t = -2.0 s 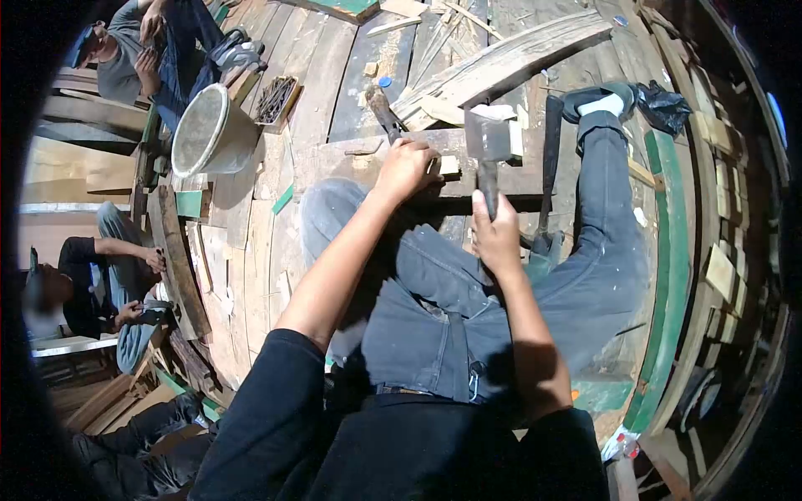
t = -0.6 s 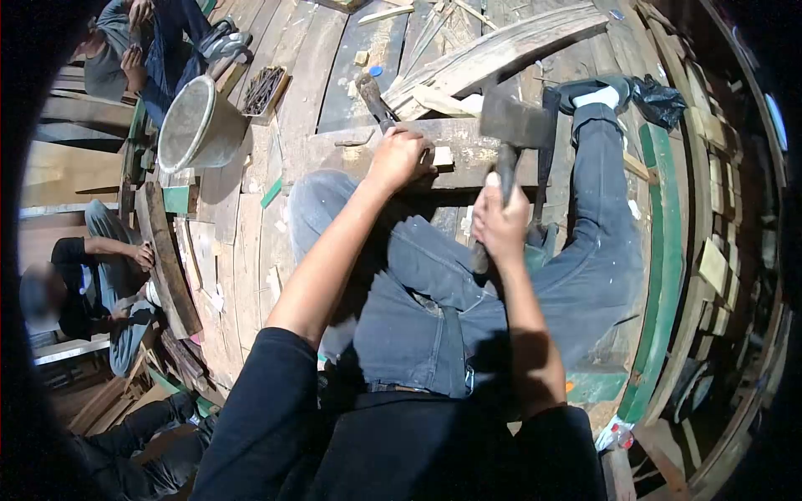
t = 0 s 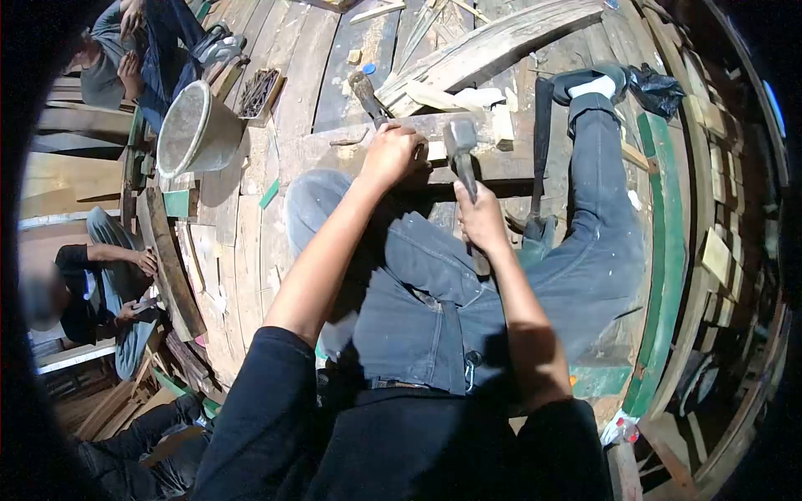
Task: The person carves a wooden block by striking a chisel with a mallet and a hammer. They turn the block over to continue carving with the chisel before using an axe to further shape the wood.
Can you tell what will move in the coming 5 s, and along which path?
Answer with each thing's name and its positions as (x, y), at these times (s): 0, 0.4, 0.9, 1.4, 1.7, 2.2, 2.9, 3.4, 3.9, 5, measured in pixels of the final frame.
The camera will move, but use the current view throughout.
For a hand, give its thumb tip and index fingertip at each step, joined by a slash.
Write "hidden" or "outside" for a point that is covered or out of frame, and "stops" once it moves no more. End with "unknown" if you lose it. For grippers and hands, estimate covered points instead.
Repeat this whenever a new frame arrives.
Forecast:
short-handled axe: (465, 173) (472, 156) (475, 156) (463, 165) (477, 146) (476, 145) (468, 162) (469, 163) (466, 165) (483, 165)
left hand: (422, 161)/(422, 145) (424, 163)/(421, 143) (424, 161)/(420, 148) (420, 156)/(420, 145) (420, 152)/(421, 144) (420, 158)/(421, 143) (424, 158)/(422, 143) (425, 157)/(423, 144) (424, 154)/(421, 142) (431, 156)/(435, 121)

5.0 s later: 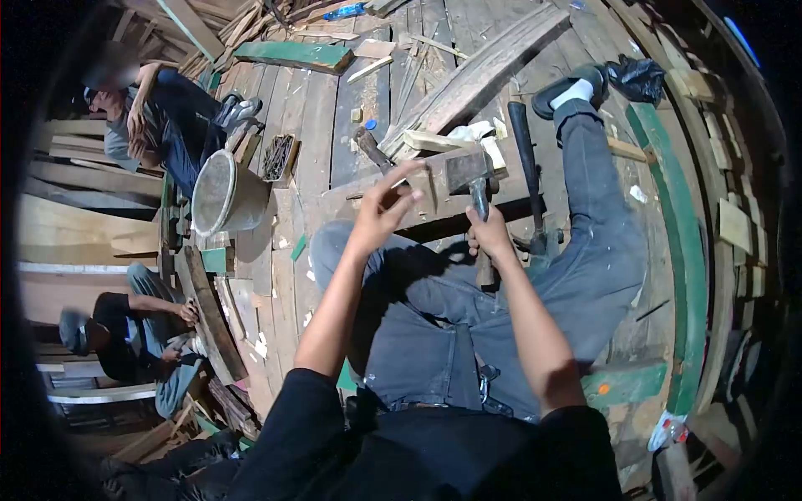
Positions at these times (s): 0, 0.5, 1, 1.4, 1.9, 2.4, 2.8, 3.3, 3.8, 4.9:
short-handled axe: (477, 194) (480, 190) (480, 179) (504, 166) (623, 166) (659, 223) (674, 238) (652, 237) stops
small pale wooden block: (422, 190) (342, 162) (387, 164) (427, 194) (425, 182) (425, 180) (420, 182) (426, 183) (429, 187) (452, 201)
left hand: (417, 194)/(415, 164) (339, 165)/(337, 158) (395, 180)/(385, 157) (422, 202)/(419, 184) (418, 194)/(416, 177) (415, 199)/(413, 171) (373, 175)/(370, 160) (414, 199)/(408, 185) (388, 177)/(385, 165) (429, 205)/(434, 190)
right hand: (468, 206)/(473, 213) (481, 209)/(487, 190) (486, 202)/(490, 180) (505, 188)/(516, 168) (622, 181)/(626, 172) (675, 220)/(671, 211) (690, 238)/(681, 216) (554, 166)/(573, 146) (546, 167)/(554, 149) (462, 208)/(463, 189)

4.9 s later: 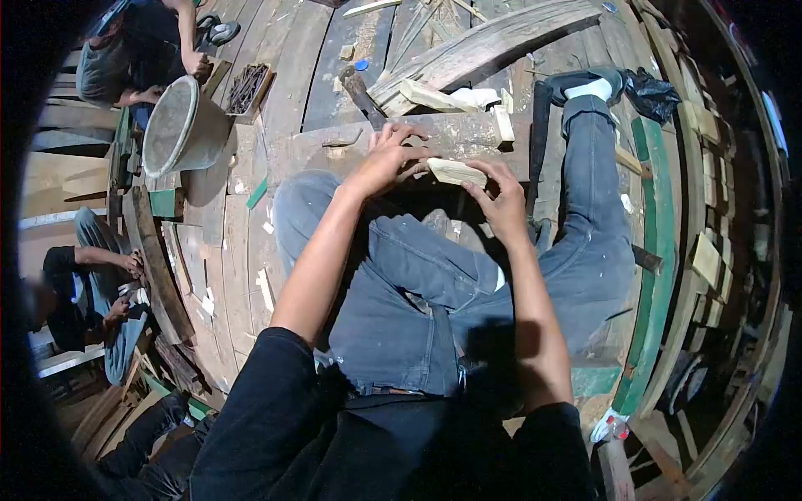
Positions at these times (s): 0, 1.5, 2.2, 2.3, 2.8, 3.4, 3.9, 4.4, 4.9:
small pale wooden block: (456, 173) (447, 156) (451, 154) (451, 154) (451, 154) (447, 157) (446, 157) (446, 167) (446, 167)
wooden-handled chisel: (365, 100) (367, 107) (401, 58) (444, 42) (555, 96) (490, 96) (482, 106) (509, 117) (521, 113)
left hand: (425, 170)/(434, 154) (370, 101)/(350, 90) (408, 32)/(413, 22) (478, 56)/(466, 40) (460, 157)/(446, 121) (448, 172)/(437, 154) (450, 172)/(436, 153) (454, 155)/(460, 98) (509, 147)/(519, 114)
right hand: (468, 184)/(473, 163) (453, 171)/(457, 165) (514, 141)/(510, 132) (520, 142)/(518, 129) (568, 72)/(558, 63) (510, 77)/(502, 77) (511, 94)/(503, 88) (492, 98)/(489, 101) (488, 99)/(513, 85)

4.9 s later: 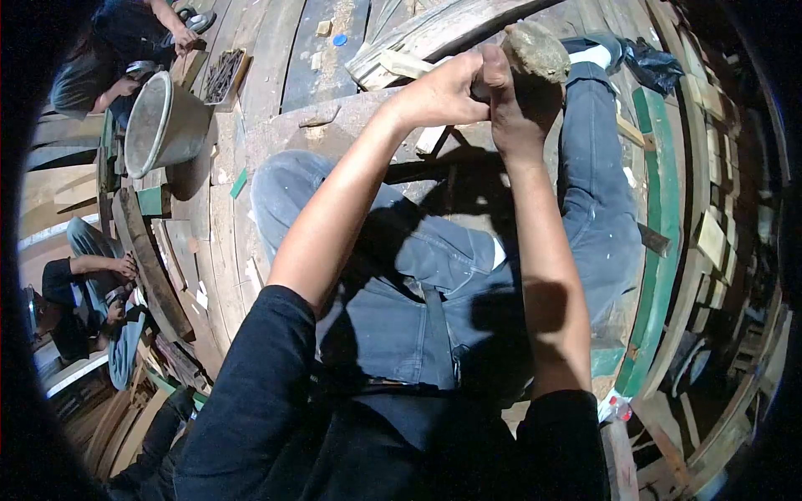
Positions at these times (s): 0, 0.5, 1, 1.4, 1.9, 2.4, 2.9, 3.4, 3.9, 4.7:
wooden-handled chisel: (508, 73) (496, 76) (494, 74) (500, 74) (497, 81) (496, 87) (496, 81) (497, 88) (505, 86) (505, 81)
black-handled claw hammer: (535, 87) (535, 87) (566, 183) (535, 255) (560, 260) (731, 238) hidden hidden hidden hidden
left hand: (497, 115)/(507, 77) (507, 109)/(513, 85) (504, 111)/(510, 87) (502, 109)/(500, 96) (497, 121)/(498, 101) (495, 123)/(495, 103) (494, 118)/(499, 97) (494, 120)/(500, 99) (499, 121)/(500, 102) (497, 120)/(511, 96)
right hand: (469, 60)/(499, 45) (519, 103)/(558, 89) (576, 177)/(588, 169) (553, 288)/(568, 253) (565, 275)/(583, 217) (657, 315)/(643, 305) unknown

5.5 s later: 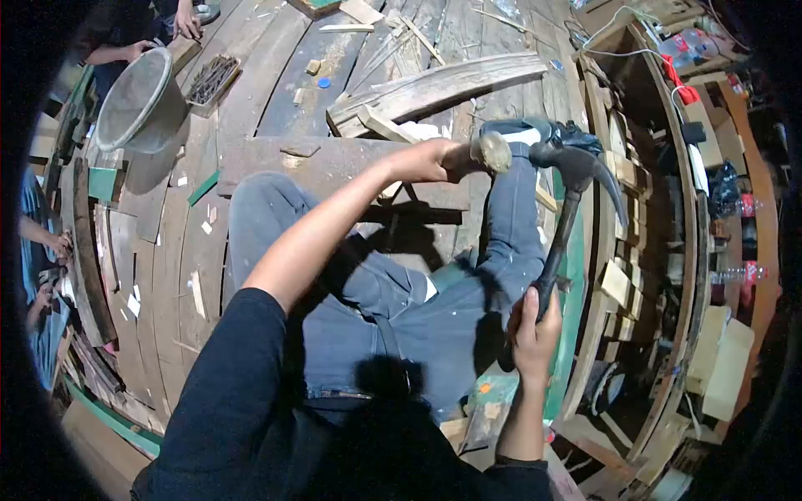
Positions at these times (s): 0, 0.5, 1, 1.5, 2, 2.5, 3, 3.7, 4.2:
small pale wooden block: (391, 190) (394, 181) (383, 132) (414, 126) (396, 129) (381, 134) (389, 167) (383, 172) (377, 147)
wooden-handled chisel: (466, 158) (403, 112) (462, 232) (439, 220) (434, 227) (444, 225) (471, 226) (494, 180) (484, 176)
black-handled claw hammer: (560, 238) (468, 254) (448, 247) stops
left hand: (455, 181)/(467, 166) (419, 131)/(419, 127) (447, 226)/(464, 216) (406, 164)/(429, 95) (400, 157)/(401, 122) (411, 154)/(408, 137) (386, 179)/(388, 153) (374, 177)/(382, 159) (369, 159)/(372, 141)
right hand: (527, 289)/(523, 290) (461, 254)/(456, 262) (501, 247)/(476, 220) (434, 280)/(450, 235) (435, 288)/(452, 246) (444, 282)/(454, 243) (451, 282)/(471, 240) (521, 160)/(515, 153) (538, 162)/(520, 152)

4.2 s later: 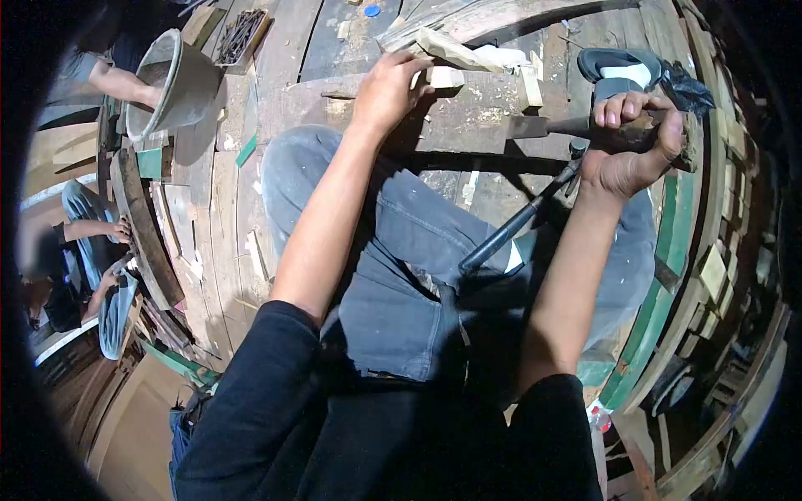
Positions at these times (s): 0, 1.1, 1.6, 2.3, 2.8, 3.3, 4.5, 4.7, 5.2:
small pale wooden block: (441, 79) (449, 104) (446, 104) (446, 104) (429, 105) (429, 105) (446, 106) stops
wooden-handled chisel: (595, 129) (547, 85) (534, 68) (513, 55) (502, 50) (546, 46) (529, 87) (526, 86) (507, 62)
left hand: (431, 95)/(432, 72) (438, 113)/(441, 89) (439, 114)/(441, 88) (436, 114)/(440, 89) (442, 95)/(455, 44) (510, 70)/outside (447, 123)/(452, 91) stops
right hand: (678, 122)/(650, 99) (613, 60)/(580, 47) (590, 31)/(558, 23) (543, 5)/(522, 11) outside/(495, 14) (529, 22)/(531, 15) (565, 55)/(550, 56) (564, 53)/(554, 53) (530, 14)/(518, 24)

